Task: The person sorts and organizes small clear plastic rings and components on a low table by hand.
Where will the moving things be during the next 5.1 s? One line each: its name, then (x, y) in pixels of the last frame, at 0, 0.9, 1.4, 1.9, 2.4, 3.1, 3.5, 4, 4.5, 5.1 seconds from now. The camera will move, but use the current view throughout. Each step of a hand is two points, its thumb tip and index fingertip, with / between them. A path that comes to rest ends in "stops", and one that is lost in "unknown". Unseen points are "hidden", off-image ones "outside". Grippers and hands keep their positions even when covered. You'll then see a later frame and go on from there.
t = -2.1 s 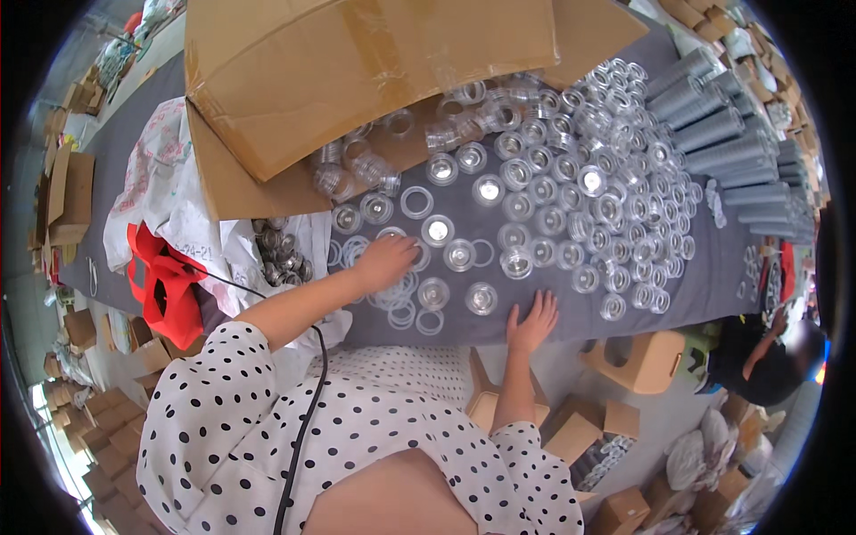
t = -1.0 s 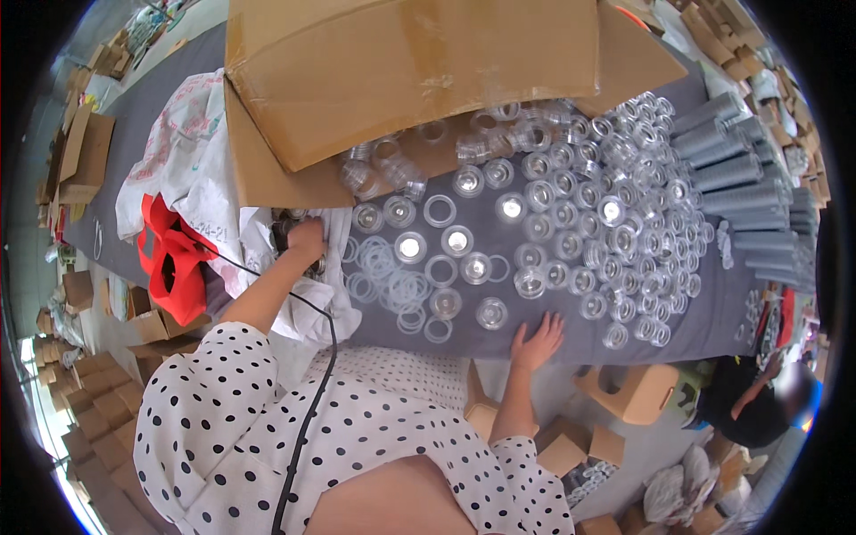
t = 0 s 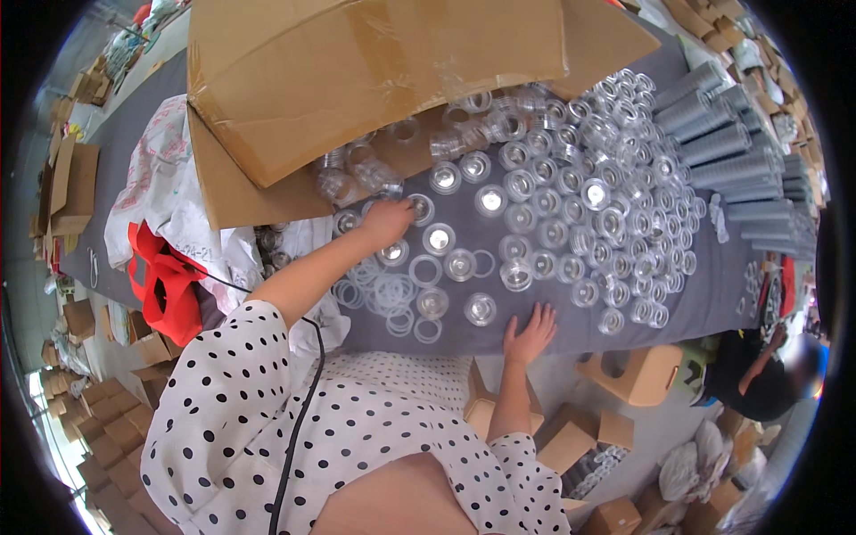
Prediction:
round metal insert: hidden hidden hidden hidden hidden (415, 273) (428, 271) (422, 273) (417, 274) (446, 275)
left hand: (406, 224)/(412, 215) (403, 233)/(414, 219) (409, 234)/(423, 213) (409, 237)/(412, 225) (295, 240)/(289, 230) (411, 286)/(421, 278) (403, 297)/(422, 276) (410, 295)/(427, 270) (414, 294)/(424, 275) (424, 285)/(441, 240)

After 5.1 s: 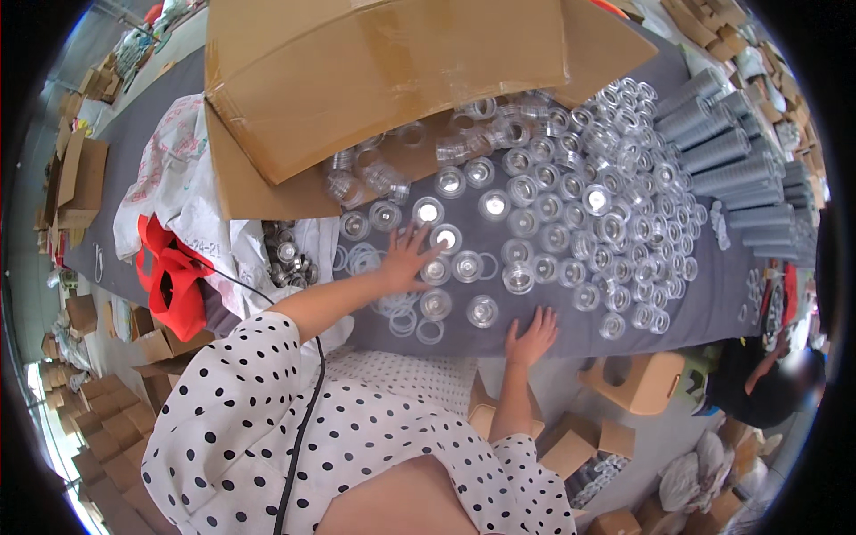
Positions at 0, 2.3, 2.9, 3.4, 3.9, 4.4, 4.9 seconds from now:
clear lid with metal center: (445, 239) (483, 243) stops
clear lid with metal center: (407, 242) (446, 246) stops
round metal insert: hidden hidden hidden hidden (341, 255) (399, 247) (398, 247)
left hand: (428, 287)/(445, 243) (399, 200)/(400, 188) (310, 251)/(297, 251) (306, 263)/(298, 266) (336, 263)/(334, 255) (389, 271)/(397, 257) (385, 276)/(400, 257)

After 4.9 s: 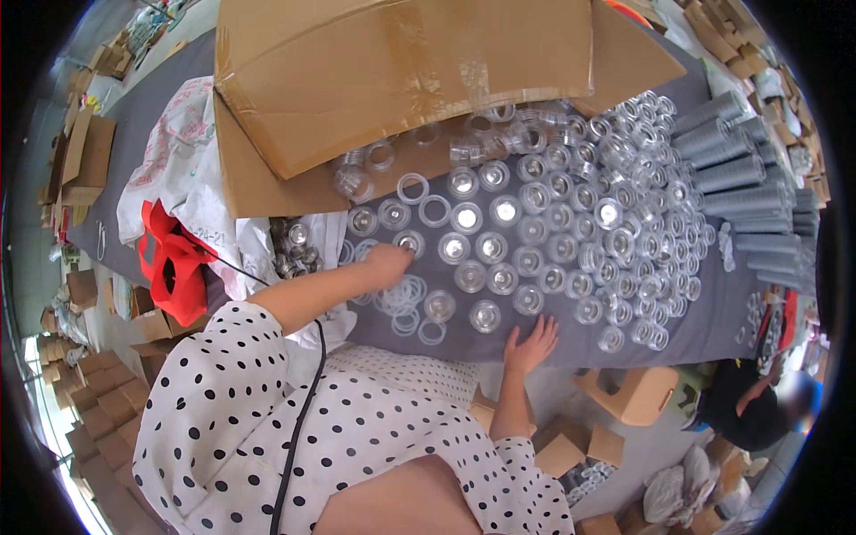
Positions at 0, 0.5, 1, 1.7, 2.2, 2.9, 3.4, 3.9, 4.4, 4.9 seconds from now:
round metal insert: hidden hidden hidden hidden hidden (397, 212) (413, 189) (412, 189) (465, 185) (465, 185)
left hand: (392, 272)/(408, 255) (309, 239)/(302, 229) (418, 231)/(420, 222) (419, 240)/(430, 221) (359, 252)/(353, 244) (396, 218)/(396, 210) (407, 209)/(413, 197) (408, 215)/(412, 198) (325, 248)/(313, 247) (319, 258)/(310, 253)

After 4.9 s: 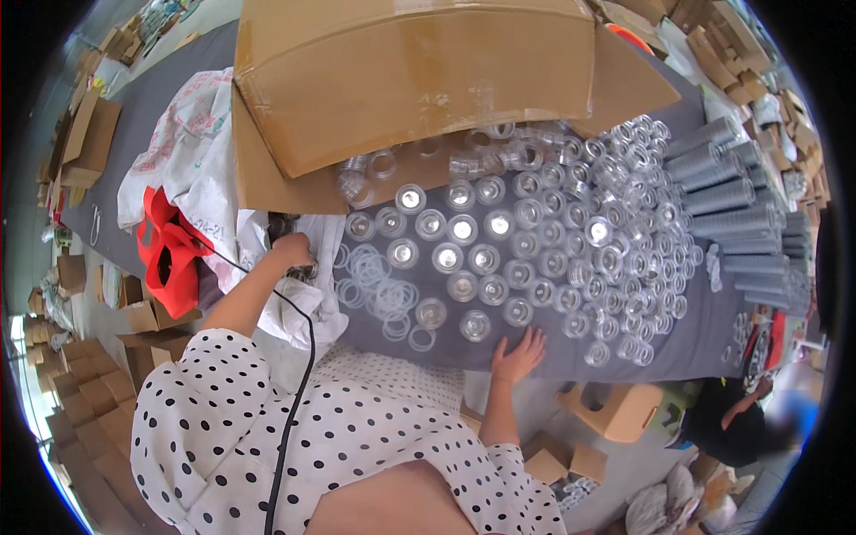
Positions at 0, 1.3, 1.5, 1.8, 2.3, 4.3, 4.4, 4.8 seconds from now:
clear plastic lid ring: hidden (447, 168) (464, 218) (469, 304) (492, 336) stops
clear lid with metal center: hidden hidden (438, 217) (434, 309) (434, 310) (445, 259) stops
left hand: (312, 261)/(302, 255) (437, 157)/(437, 158) (446, 204)/(448, 205) (455, 297)/(458, 300) (445, 293)/(444, 298) (446, 255)/(451, 259) (441, 246)/(445, 250) (389, 171)/(388, 162)
right hand: (505, 338)/(531, 327) (512, 341)/(538, 333) (483, 321)/(512, 307) (453, 317)/(484, 302) (477, 343)/(514, 337) (476, 351)/(493, 331) (476, 350)/(494, 330) (483, 354)/(502, 338)

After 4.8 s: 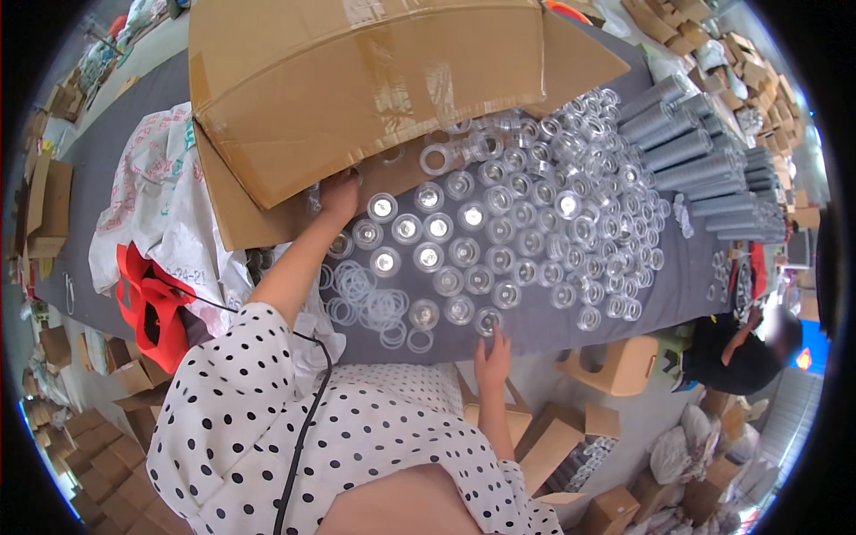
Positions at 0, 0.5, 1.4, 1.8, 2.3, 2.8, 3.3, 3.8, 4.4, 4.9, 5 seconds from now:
clear lid with metal center: hidden (390, 240) (410, 280) stops
clear plastic lid ring: hidden hidden (401, 197) (396, 197) (447, 337) (446, 329) stops
round metal insert: hidden hidden hidden hidden hidden hidden (310, 261) (446, 328) stops
left hand: (358, 184)/(356, 175) (390, 247)/(388, 238) (396, 301)/(402, 293) (396, 218)/(401, 207) (437, 349)/(447, 345) (302, 257)/(295, 246) (316, 271)/(312, 263) (427, 341)/(433, 335) (417, 349)/(441, 334) stops
right hand: (482, 343)/(497, 325) (485, 349)/(502, 334) (494, 344)/(505, 334) (491, 355)/(499, 346) (474, 351)/(476, 343) (473, 343)/(472, 335) (481, 340)/(472, 337) (478, 338)/(469, 336) stops

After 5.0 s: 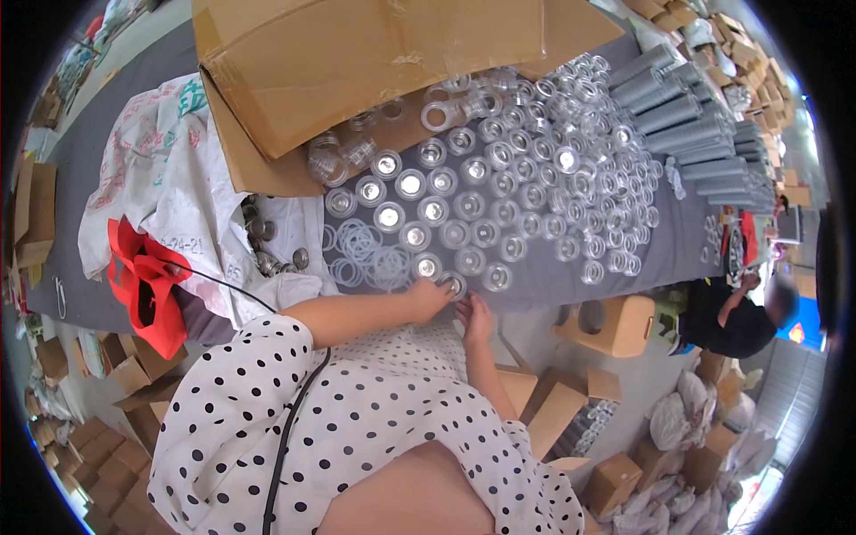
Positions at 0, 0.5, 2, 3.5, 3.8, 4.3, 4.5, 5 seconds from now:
round metal insert: (301, 258) (301, 258) (301, 258) (301, 258) (301, 258) (299, 246) (303, 231) (426, 278)
left hand: (427, 310)/(450, 290) (437, 311)/(449, 292) (378, 181)/(376, 147) (402, 292)/(414, 275) (369, 264)/(366, 246) (301, 266)/(302, 251) (310, 263)/(308, 247) (406, 293)/(419, 283)
right hand: (473, 296)/(468, 291) (464, 294)/(463, 289) (464, 297)/(454, 296) (473, 311)/(484, 300) (473, 314)/(488, 301) (470, 315)/(482, 298) stops

